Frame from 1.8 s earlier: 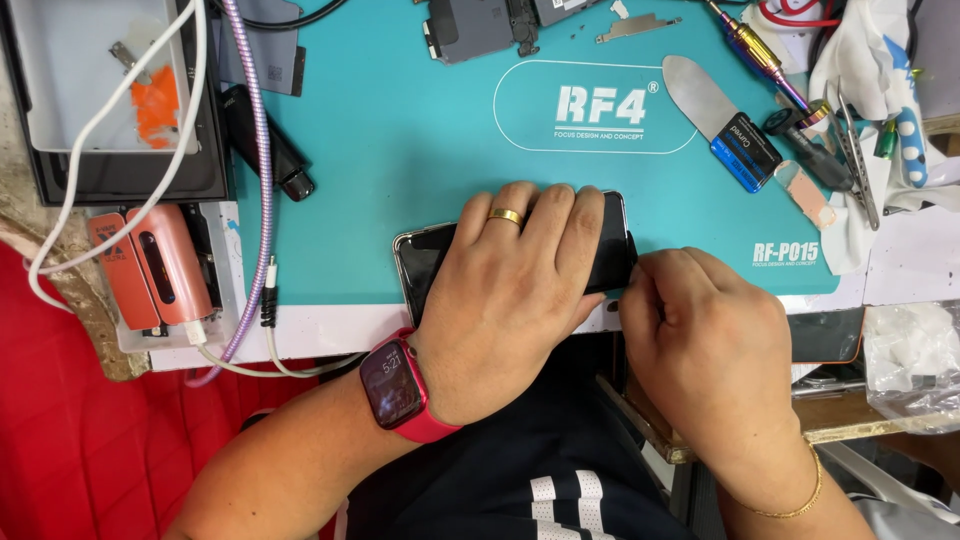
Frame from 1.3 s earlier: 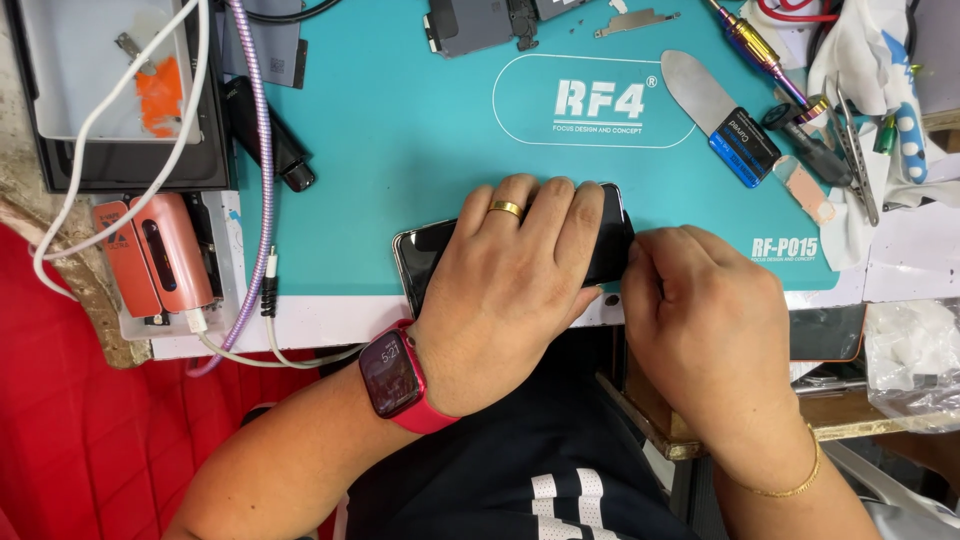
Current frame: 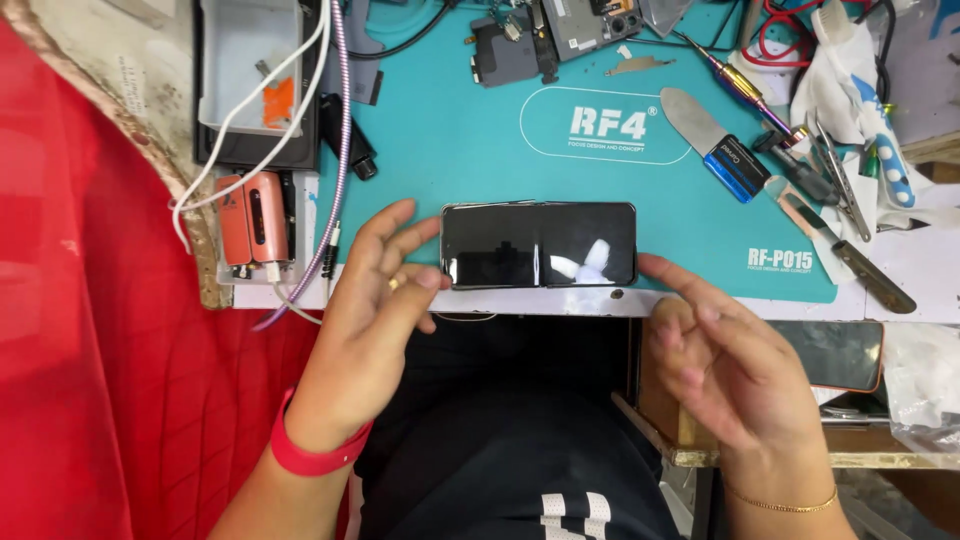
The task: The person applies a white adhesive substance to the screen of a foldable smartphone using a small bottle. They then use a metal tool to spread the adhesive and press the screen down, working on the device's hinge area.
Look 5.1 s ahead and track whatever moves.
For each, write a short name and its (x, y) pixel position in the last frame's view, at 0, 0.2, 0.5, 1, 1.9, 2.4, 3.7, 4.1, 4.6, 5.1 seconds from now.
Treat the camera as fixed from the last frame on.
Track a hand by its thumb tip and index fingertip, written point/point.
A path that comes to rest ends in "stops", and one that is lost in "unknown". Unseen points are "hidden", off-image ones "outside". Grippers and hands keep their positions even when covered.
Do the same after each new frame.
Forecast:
black foldable smartphone: (538, 245) (548, 229) (542, 206) (527, 206) (522, 198) stops
left hand: (427, 270)/(414, 203) (439, 199)/(448, 156) (540, 87)/(534, 106) (511, 295)/(524, 288) (508, 285)/(512, 294) (507, 283)/(513, 291) (508, 278)/(512, 291) (506, 278)/(513, 290) (508, 278)/(514, 289) (498, 275)/(514, 292)
right hand: (700, 309)/(649, 259) (707, 341)/(638, 279) (664, 364)/(583, 306) (614, 305)/(611, 294) (585, 280)/(595, 286) (593, 270)/(593, 283) (570, 280)/(580, 285) stops

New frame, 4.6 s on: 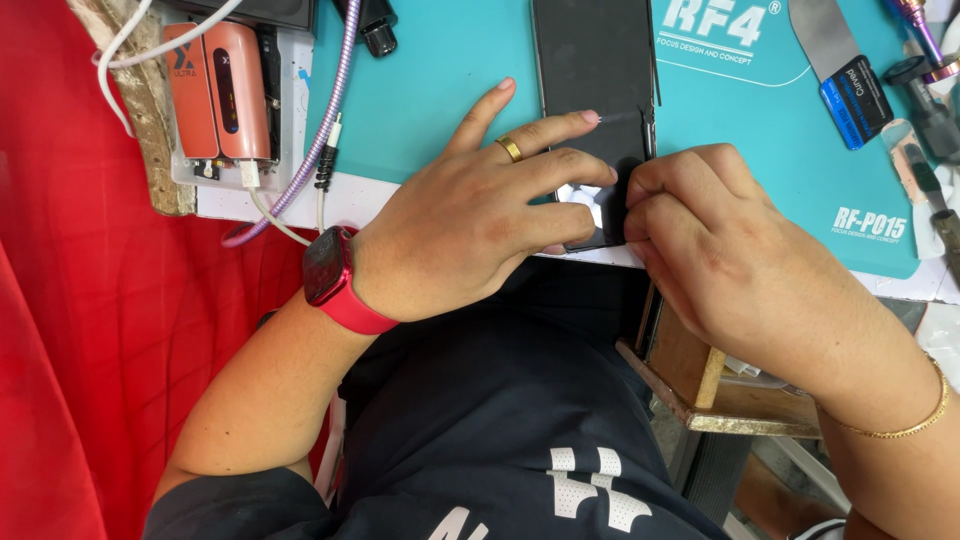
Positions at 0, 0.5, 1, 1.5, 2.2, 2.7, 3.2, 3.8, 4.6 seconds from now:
left hand: (562, 219)/(568, 234) (548, 213)/(568, 237) (567, 229)/(566, 235) (572, 247)/(567, 243) (563, 233)/(571, 256) (576, 240)/(576, 259) (577, 238)/(582, 254) (587, 227)/(594, 253) (608, 224)/(615, 256)
right hand: (635, 234)/(645, 238) (634, 228)/(648, 240) (642, 239)/(651, 241) (651, 245)/(654, 230) (689, 240)/(706, 232) (658, 240)/(664, 234) (672, 241)/(680, 242) (673, 247)/(688, 236) (681, 243)/(697, 234)

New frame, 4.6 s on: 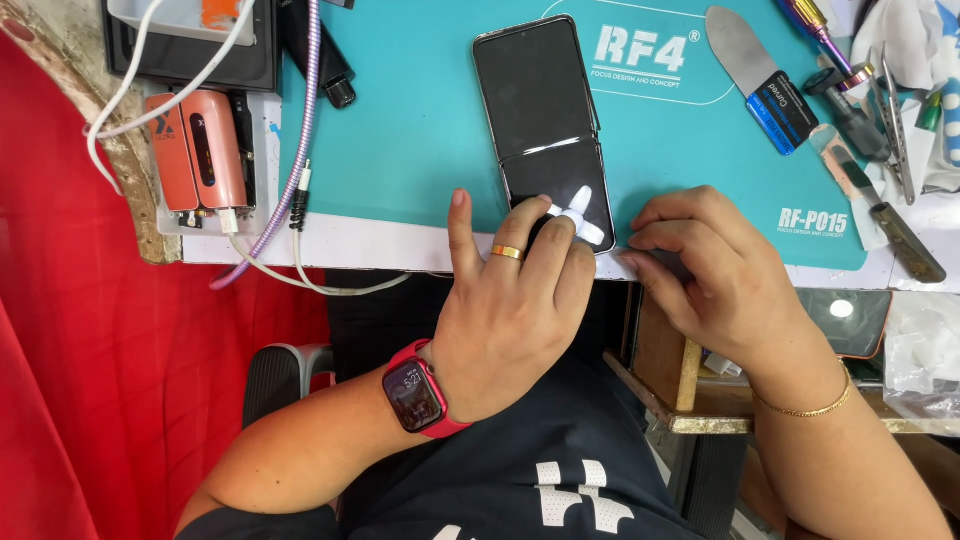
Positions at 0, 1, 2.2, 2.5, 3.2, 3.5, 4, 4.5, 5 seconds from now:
thin black U-shaped bezel: hidden hidden (633, 206) (633, 206) (633, 206) (633, 206) (640, 201) (645, 192) (641, 187)
small spatula with dark wooden handle: (883, 214) (883, 214) (810, 272) (707, 313) (750, 256) (829, 211) (839, 229) stops
left hand: (560, 240)/(569, 269) (572, 239)/(583, 265) (575, 231)/(591, 258) (580, 232)/(594, 257) (579, 232)/(594, 259) (582, 234)/(597, 260) (597, 254)/(595, 241) (485, 51)/(477, 28) (473, 48)/(447, 75)
right hand: (631, 252)/(644, 243) (620, 245)/(624, 250) (816, 287)/(807, 264) (698, 314)/(681, 296) (755, 263)/(745, 252) (809, 223)/(835, 186) (653, 249)/(628, 242) (654, 235)/(633, 236) (646, 238)/(627, 236)

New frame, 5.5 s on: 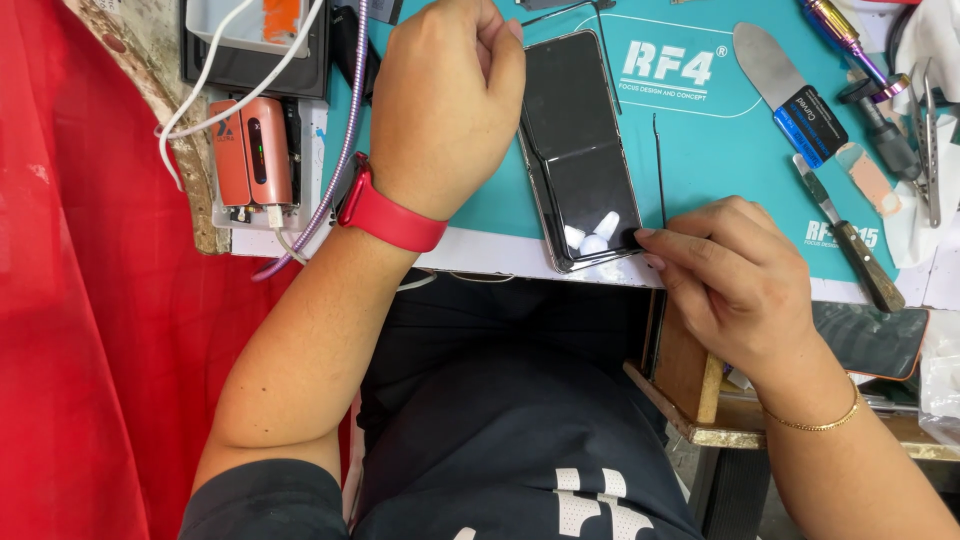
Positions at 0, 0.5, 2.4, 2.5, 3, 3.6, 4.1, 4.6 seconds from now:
thin black U-shaped bezel: (662, 189) (730, 155) (746, 23) stops
thin black U-shaped bezel: (555, 12) hidden outside stops
small white needle-tip bottle: hidden hidden (908, 222) (788, 188) (648, 127) (644, 124) (760, 118) (749, 112)
left hand: (505, 26)/(490, 73) outside (478, 214)/(511, 160) (425, 194)/(463, 148) (418, 184)/(440, 145) (418, 184)/(441, 146) (424, 179)/(448, 145) (422, 177)/(445, 143)
right hand: (664, 240)/(644, 239) (780, 140)/(765, 144) (863, 240)/(946, 173) (776, 199)/(808, 131) (684, 105)/(633, 78) (682, 96)/(629, 75) (808, 124)/(753, 63) (802, 113)/(738, 61)

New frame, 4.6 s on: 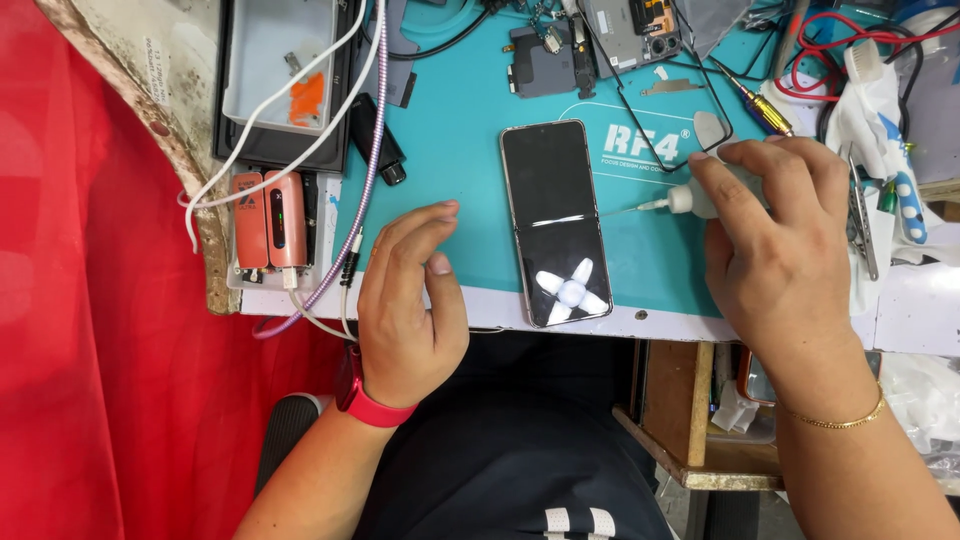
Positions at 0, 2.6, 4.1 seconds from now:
thin metal blade tool: hidden (914, 293) (631, 325)
left hand: (432, 254)/(452, 224) (594, 308)/(575, 253) (588, 326)/(590, 254)
right hand: (754, 199)/(699, 157) outside/(935, 362) (642, 329)/(651, 336)

